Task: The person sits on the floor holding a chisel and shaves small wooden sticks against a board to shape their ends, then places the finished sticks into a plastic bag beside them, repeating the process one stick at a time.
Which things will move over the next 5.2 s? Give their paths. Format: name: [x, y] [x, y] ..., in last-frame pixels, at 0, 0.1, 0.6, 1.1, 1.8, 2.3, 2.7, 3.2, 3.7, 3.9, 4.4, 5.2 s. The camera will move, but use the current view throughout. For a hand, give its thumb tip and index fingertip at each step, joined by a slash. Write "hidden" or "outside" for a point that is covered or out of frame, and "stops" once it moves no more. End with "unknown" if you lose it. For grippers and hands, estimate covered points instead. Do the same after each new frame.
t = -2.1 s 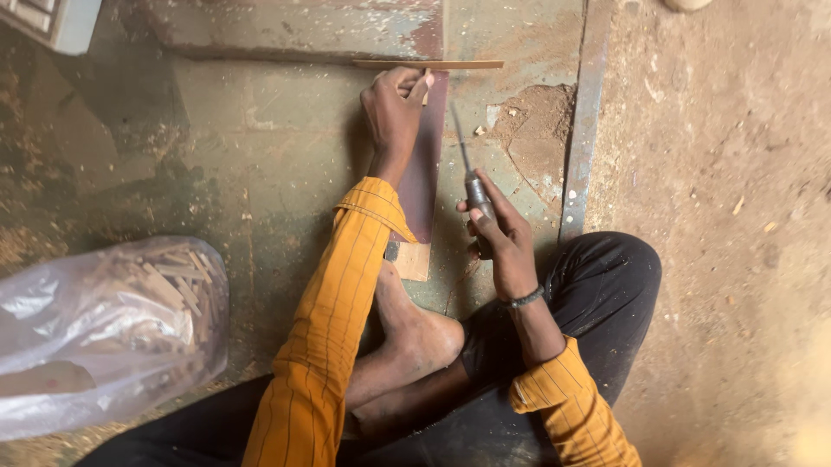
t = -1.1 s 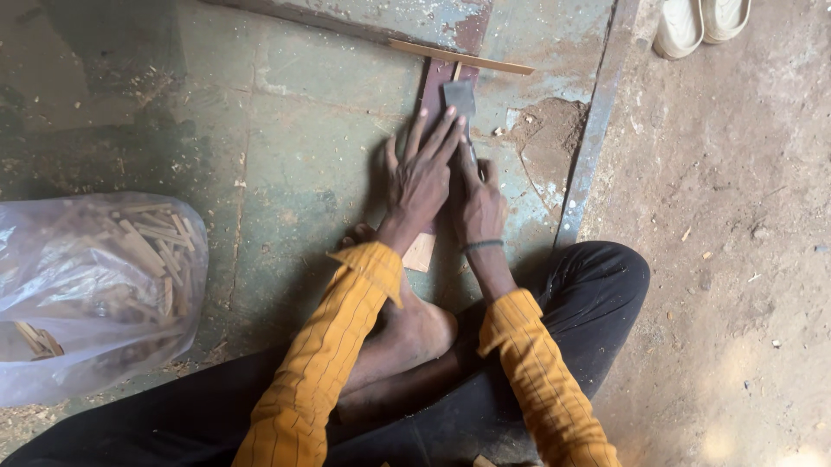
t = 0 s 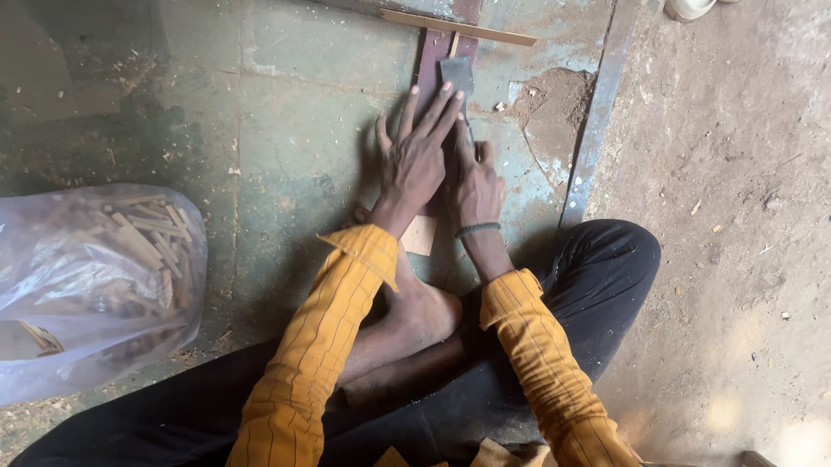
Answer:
wide flat chisel with dark handle: [461, 110] [465, 99] [473, 91] [531, 144] [535, 144] [526, 147] [510, 149] [503, 151] [501, 157] [500, 157] [495, 159] [473, 169]
small wooden stick: [454, 47] [454, 47] [453, 56] [451, 65] [471, 174] [464, 204] [457, 201] [453, 205] [454, 208] [454, 211] [444, 208] [410, 206]
left hand: [426, 144]/[460, 91] [425, 135]/[462, 81] [426, 121]/[467, 68] [442, 92]/[440, 66] [455, 188]/[454, 180] [448, 217]/[453, 209] [440, 212]/[446, 202] [450, 219]/[444, 203] [445, 216]/[450, 206] [447, 218]/[448, 201] [435, 213]/[427, 195] [402, 199]/[398, 182]
right hand: [457, 166]/[466, 114] [457, 150]/[467, 100] [456, 142]/[487, 97] [516, 178]/[538, 148] [487, 181]/[512, 166] [490, 172]/[505, 152] [474, 180]/[489, 159] [465, 188]/[485, 168] [464, 190]/[483, 168] [459, 193]/[481, 169] [456, 195]/[478, 175] [453, 193]/[454, 181]

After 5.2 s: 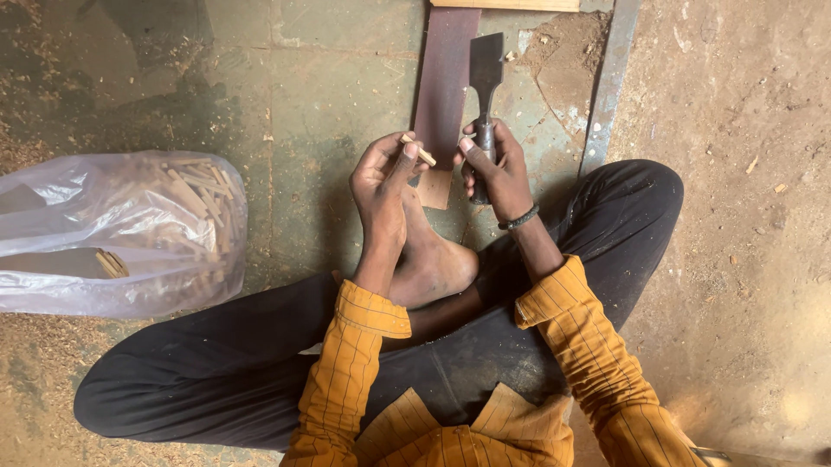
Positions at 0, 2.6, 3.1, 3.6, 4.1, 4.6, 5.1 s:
wide flat chisel with dark handle: [484, 117] [533, 128] [523, 128] [519, 131] stops
small wooden stick: [419, 152] hidden hidden hidden [429, 15] [432, 32] [434, 26]
right hand: [464, 141]/[467, 132] [507, 139]/[511, 139] [498, 140]/[500, 143] stops

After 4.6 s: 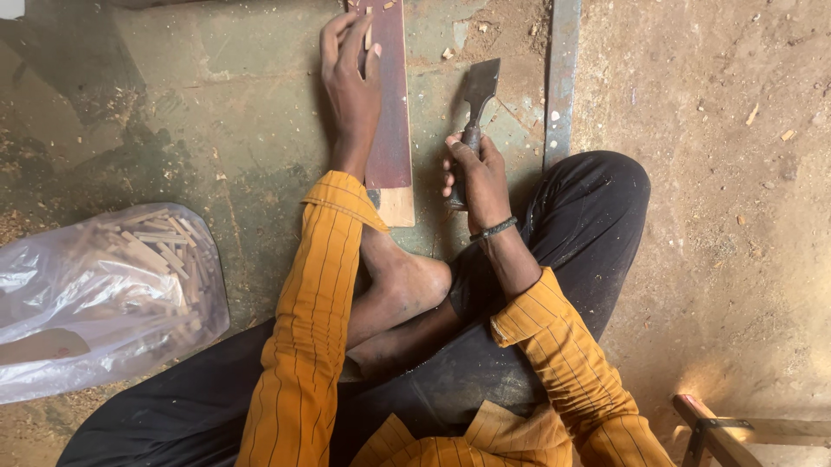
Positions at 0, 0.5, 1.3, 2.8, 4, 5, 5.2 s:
wide flat chisel with dark handle: [473, 128] [472, 127] [475, 125] [465, 97] [407, 51] [400, 72] [395, 70]
small wooden stick: [367, 31] [366, 25] [366, 25] [377, 2] stops
left hand: [376, 47]/[372, 14] [414, 156]/[376, 111] [405, 150]/[380, 111] [383, 15]/[376, 6] [382, 85]/[395, 26] [379, 100]/[393, 38] [375, 100]/[388, 38]
right hand: [453, 140]/[452, 142] [454, 140]/[452, 140] [457, 136]/[455, 138] [448, 146]/[482, 84] [409, 106]/[408, 44] [390, 113]/[402, 54] [386, 115]/[396, 57]

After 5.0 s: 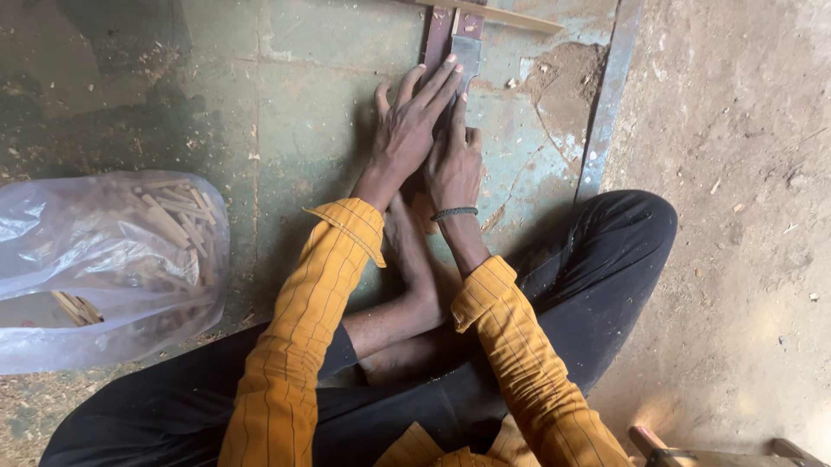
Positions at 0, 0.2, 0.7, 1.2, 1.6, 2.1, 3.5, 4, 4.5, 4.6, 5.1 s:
wide flat chisel with dark handle: [460, 91] [455, 88] [452, 83] [454, 59] [503, 96] [526, 131] [464, 77] [462, 69] [452, 61] [454, 60] [452, 80]
left hand: [427, 113]/[461, 60] [423, 112]/[456, 58] [424, 97]/[455, 53] [434, 67]/[464, 21] [426, 58]/[424, 26] [449, 30]/[444, 21] [436, 107]/[470, 56] [435, 85]/[473, 39] [448, 76]/[467, 38] [448, 77]/[466, 38] [437, 93]/[464, 51]
right hand: [443, 126]/[470, 75] [438, 127]/[462, 76] [427, 123]/[457, 74] [424, 95]/[460, 41] [496, 120]/[509, 86] [521, 155]/[528, 130] [456, 125]/[473, 67] [448, 112]/[470, 51] [417, 96]/[461, 44] [418, 95]/[461, 42] [426, 113]/[461, 62]

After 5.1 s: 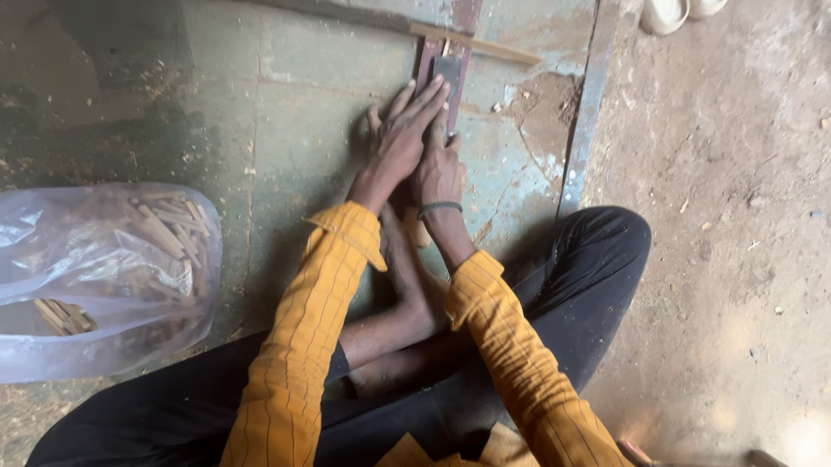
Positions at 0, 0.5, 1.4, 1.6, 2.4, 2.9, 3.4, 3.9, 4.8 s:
wide flat chisel with dark handle: [441, 104] [440, 101] [440, 86] [438, 87] [531, 131] [513, 144] [482, 184] [471, 185] [481, 183]
small wooden stick: [445, 48] [445, 48] hidden hidden [443, 62] [466, 177] [442, 206] [428, 201] [432, 199]
left hand: [427, 116]/[453, 78] [428, 110]/[452, 75] [437, 94]/[458, 51] [435, 97]/[455, 50] [453, 60]/[443, 60] [457, 178]/[458, 170] [434, 201]/[426, 181] [437, 205]/[435, 186] [430, 201]/[432, 175]
right hand: [417, 134]/[450, 87] [409, 140]/[447, 93] [423, 118]/[448, 66] [413, 115]/[446, 65] [514, 159]/[511, 152] [480, 172]/[490, 160] [454, 211]/[456, 200] [440, 219]/[448, 205] [450, 209]/[456, 197]

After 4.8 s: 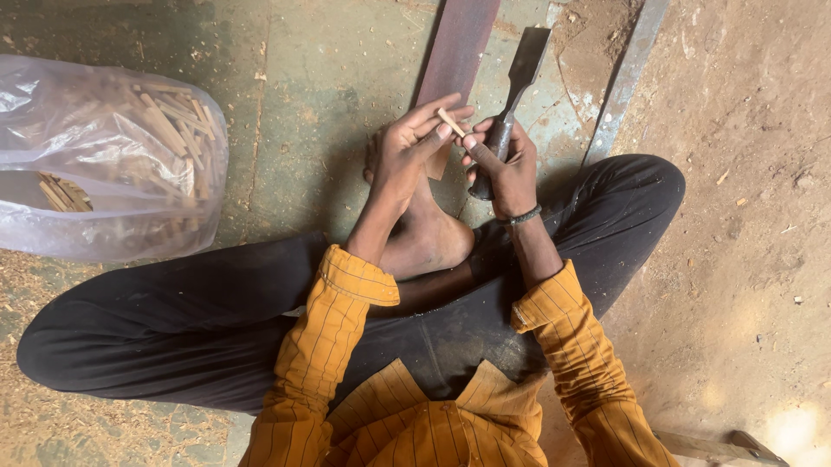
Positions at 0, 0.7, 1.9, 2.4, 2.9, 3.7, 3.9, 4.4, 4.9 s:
wide flat chisel with dark handle: [506, 114] [540, 92] [512, 109] [513, 92] [503, 44] [492, 29] [492, 27] [495, 17] [495, 37]
small wooden stick: [451, 123] [440, 106] hidden hidden outside hidden hidden hidden hidden
left hand: [449, 126]/[455, 99] [437, 99]/[435, 83] outside unknown
right hand: [469, 140]/[477, 128] [510, 119]/[517, 90] [493, 143]/[520, 107] [497, 131]/[527, 90] [490, 77]/[519, 37] [467, 68]/[503, 19] [471, 63]/[505, 16] [476, 53]/[502, 16] [484, 65]/[509, 34]

